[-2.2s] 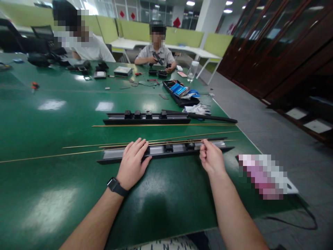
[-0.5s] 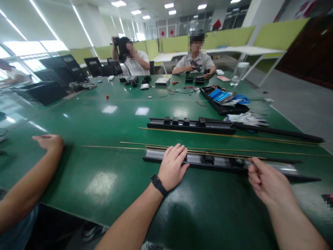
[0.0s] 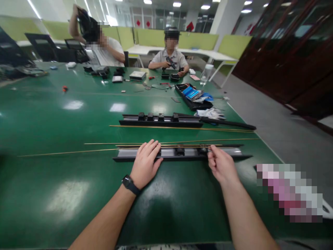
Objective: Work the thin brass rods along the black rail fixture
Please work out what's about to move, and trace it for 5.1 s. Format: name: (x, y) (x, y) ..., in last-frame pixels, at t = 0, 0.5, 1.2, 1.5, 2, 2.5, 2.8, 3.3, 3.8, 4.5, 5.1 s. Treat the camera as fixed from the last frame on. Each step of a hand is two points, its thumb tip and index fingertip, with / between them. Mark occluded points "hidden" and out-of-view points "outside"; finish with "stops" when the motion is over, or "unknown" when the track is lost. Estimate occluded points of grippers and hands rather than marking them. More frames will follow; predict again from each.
thin brass rod: (131, 149) (135, 148) (135, 148) (134, 149) (136, 148) (135, 148) (138, 148) (142, 148) (147, 148) (158, 147) (162, 147)
right hand: (212, 144)/(213, 149) (213, 144)/(213, 149) (217, 144)/(216, 148) (216, 143)/(216, 150) (220, 144)/(219, 149) (219, 143)/(217, 149) (219, 143)/(218, 149) (219, 143)/(218, 149) (215, 143)/(214, 148) (218, 143)/(217, 149) (214, 144)/(213, 149)

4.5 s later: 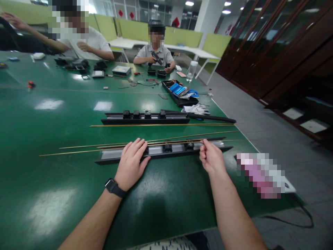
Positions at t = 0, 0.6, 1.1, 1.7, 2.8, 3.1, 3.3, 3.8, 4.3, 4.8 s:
thin brass rod: (145, 146) (149, 145) (156, 145) (169, 143) (180, 142) (187, 141) (188, 141) (191, 141) stops

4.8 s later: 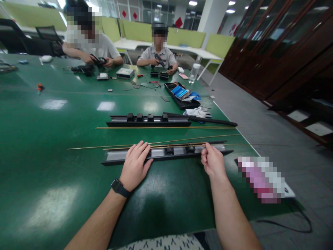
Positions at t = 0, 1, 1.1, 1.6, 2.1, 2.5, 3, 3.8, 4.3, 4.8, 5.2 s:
thin brass rod: (195, 144) (195, 144) (195, 144) (195, 144) (195, 144) (194, 144) (195, 144) (194, 144) (192, 144) (189, 145) (185, 145)

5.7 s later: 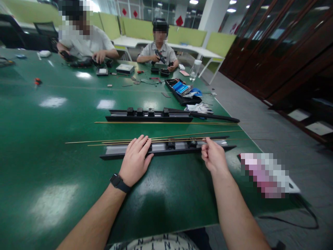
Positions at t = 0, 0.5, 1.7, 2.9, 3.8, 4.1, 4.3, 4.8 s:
thin brass rod: (180, 140) (173, 141) (169, 139) (167, 140) (159, 141) (153, 142) (153, 142) (148, 142)

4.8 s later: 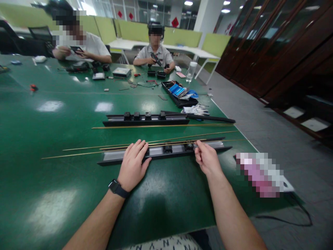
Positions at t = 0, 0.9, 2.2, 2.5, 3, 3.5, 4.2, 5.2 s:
thin brass rod: (146, 147) (143, 147) (132, 149) (126, 150) (123, 150) (121, 150) (121, 150) (116, 150)

